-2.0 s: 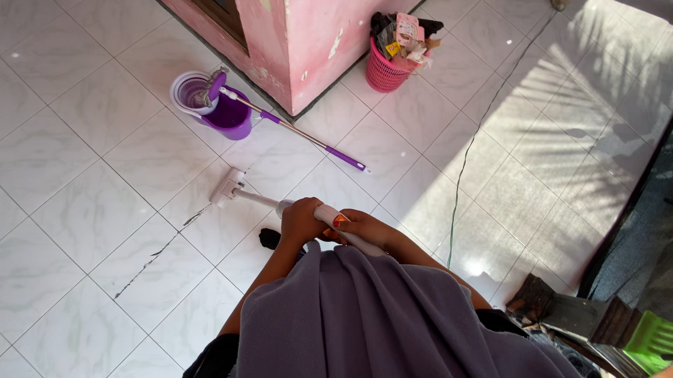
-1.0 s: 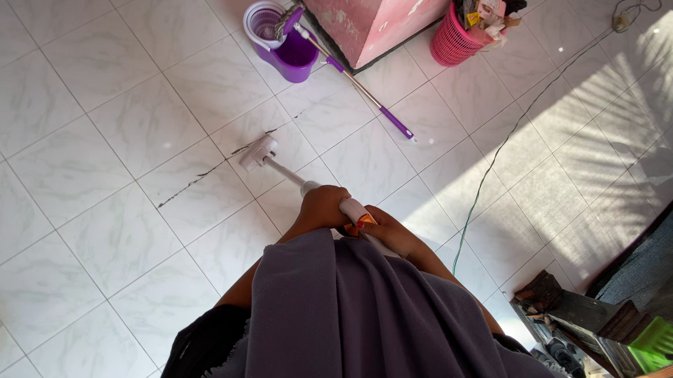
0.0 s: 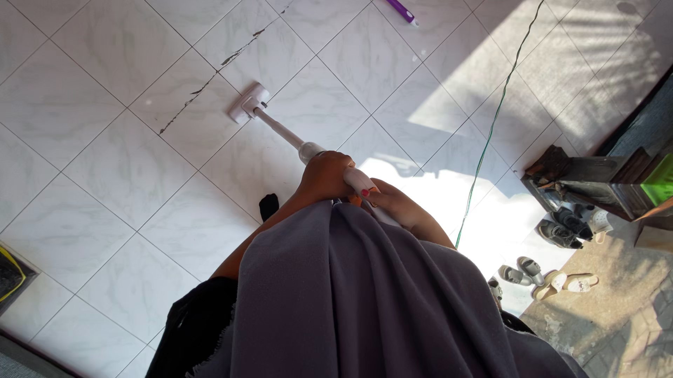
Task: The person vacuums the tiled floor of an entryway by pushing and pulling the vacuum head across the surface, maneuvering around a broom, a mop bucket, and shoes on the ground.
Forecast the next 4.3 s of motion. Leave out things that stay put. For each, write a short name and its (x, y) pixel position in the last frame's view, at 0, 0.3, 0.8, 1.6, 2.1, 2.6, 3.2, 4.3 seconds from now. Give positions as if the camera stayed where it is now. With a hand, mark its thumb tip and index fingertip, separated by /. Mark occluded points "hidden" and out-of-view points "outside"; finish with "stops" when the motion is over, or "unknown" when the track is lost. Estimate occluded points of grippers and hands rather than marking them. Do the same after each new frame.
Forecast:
white stick vacuum cleaner: (309, 152) (269, 179) (261, 241) (262, 320) (174, 329) (41, 373) outside outside
left hand: (359, 193)/(350, 171) (309, 228)/(306, 199) (304, 283)/(299, 257) (309, 354)/(304, 327) (233, 351)/(225, 327) (112, 372)/(102, 350) (48, 358)/(38, 337) outside
right hand: (363, 190)/(354, 187) (308, 231)/(308, 219) (301, 294)/(301, 278) (310, 368)/(309, 346) (225, 362)/(233, 344) outside/(106, 377) outside/(41, 362) outside

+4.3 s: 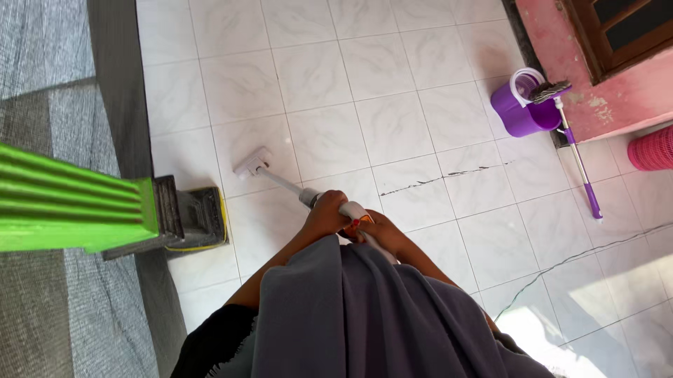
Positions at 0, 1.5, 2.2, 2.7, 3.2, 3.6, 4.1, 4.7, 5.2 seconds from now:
white stick vacuum cleaner: (308, 196) (545, 149) (533, 103) (509, 157) (449, 174) (368, 169) (326, 139) (295, 85) (318, 22)
left hand: (354, 219)/(345, 208) (567, 195)/(561, 188) (581, 135)/(562, 130) (554, 187)/(532, 179) (487, 195)/(473, 177) (415, 175)/(405, 161) (376, 144)/(366, 134) (340, 86)/(315, 78) (349, 59)/(346, 45)
right hand: (356, 226)/(351, 221) (577, 196)/(574, 195) (591, 138)/(577, 134) (569, 185)/(552, 176) (508, 196)/(498, 188) (428, 175)/(410, 167) (380, 143)/(370, 141) (353, 71)/(345, 74) (354, 22)/(349, 28)

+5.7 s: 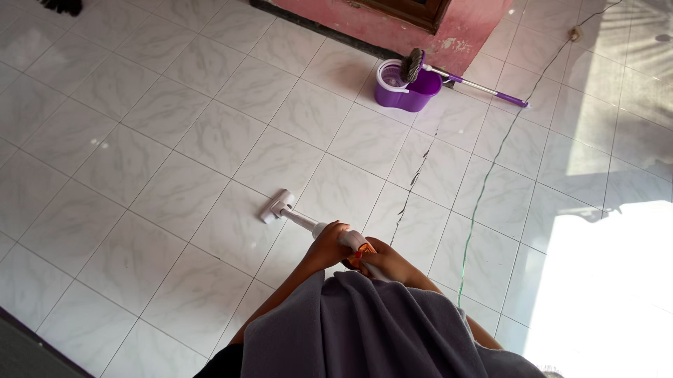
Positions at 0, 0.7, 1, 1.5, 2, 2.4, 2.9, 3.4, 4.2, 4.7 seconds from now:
white stick vacuum cleaner: (319, 230) (379, 160) (348, 117) (336, 57) (361, 16) outside outside outside (307, 61) (232, 106)
left hand: (357, 251)/(347, 225) (416, 186)/(407, 165) (389, 141)/(379, 124) (376, 75)/(368, 68) (399, 28)/(392, 26) (398, 2)/(390, 1) outside (340, 12)/(335, 12) (349, 75)/(343, 71) (282, 112)/(275, 106)
right hand: (359, 253)/(354, 247) (424, 179)/(417, 180) (395, 130)/(390, 133) (378, 52)/(377, 64) (405, 19)/(401, 26) outside outside outside/(341, 3) (348, 60)/(350, 63) (278, 99)/(280, 104)

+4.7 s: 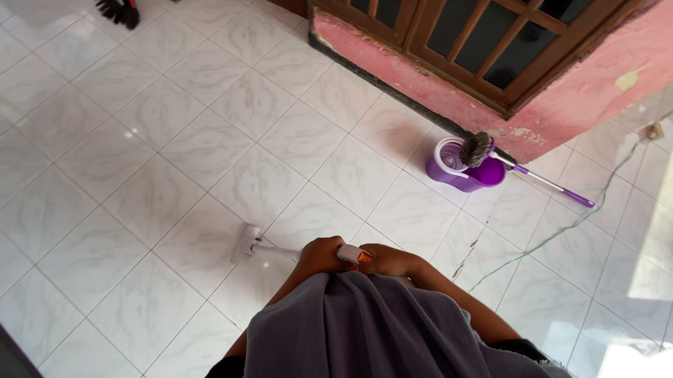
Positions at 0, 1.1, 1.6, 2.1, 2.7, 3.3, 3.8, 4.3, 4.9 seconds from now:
white stick vacuum cleaner: (297, 255) outside outside outside outside outside outside (98, 321) (188, 238)
left hand: (352, 269)/(343, 252) outside outside outside outside outside outside/(190, 367) (165, 320)/(159, 300) (238, 265)/(238, 249)
right hand: (355, 271)/(352, 263) outside outside outside outside outside outside (114, 336)/(131, 333) (217, 260)/(226, 260)

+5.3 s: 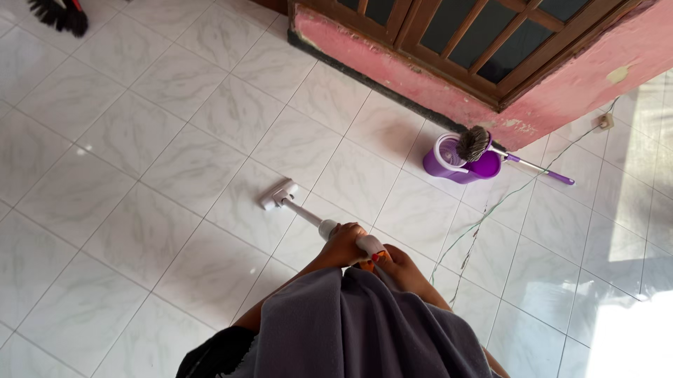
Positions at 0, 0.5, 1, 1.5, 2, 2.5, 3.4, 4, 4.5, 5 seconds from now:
white stick vacuum cleaner: (327, 229) (339, 156) (344, 83) (368, 48) (351, 20) (292, 20) (200, 38) (164, 27) (90, 82) (55, 165)
left hand: (373, 259)/(365, 244) (383, 183)/(376, 170) (379, 105)/(375, 95) (407, 68)/(405, 61) (396, 20)/(387, 23) (334, 13)/(326, 13) (232, 15)/(220, 15) outside (113, 49)/(100, 53) (62, 120)/(49, 149)
right hand: (376, 254)/(370, 253) (388, 168)/(382, 179) (378, 110)/(379, 107) (407, 65)/(410, 66) (398, 11)/(393, 17) outside/(330, 8) outside/(223, 15) outside (98, 24)/(108, 44) (47, 109)/(63, 122)

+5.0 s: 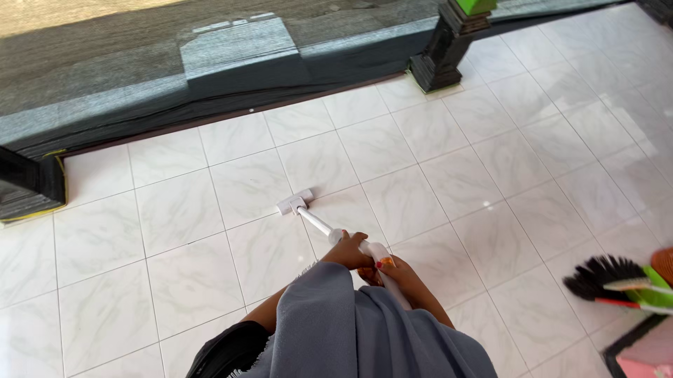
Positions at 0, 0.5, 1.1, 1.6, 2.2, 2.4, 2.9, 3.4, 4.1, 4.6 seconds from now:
white stick vacuum cleaner: (338, 237) (335, 166) (309, 92) (276, 49) (292, 8) (301, 2) (312, 4) outside (283, 34) (333, 96)
left hand: (374, 264)/(365, 236) (377, 181)/(369, 167) (344, 96)/(333, 93) (308, 66)/(305, 59) (328, 14)/(323, 12) (338, 7)/(331, 9) outside/(339, 5) (305, 10)/(304, 13) (310, 60)/(310, 51) (368, 123)/(368, 118)
right hand: (379, 263)/(374, 263) (379, 172)/(375, 173) (349, 81)/(344, 90) (305, 45)/(306, 54) outside/(325, 3) outside (349, 1)/(346, 12) outside/(303, 4) (305, 21)/(301, 34) (373, 97)/(366, 106)

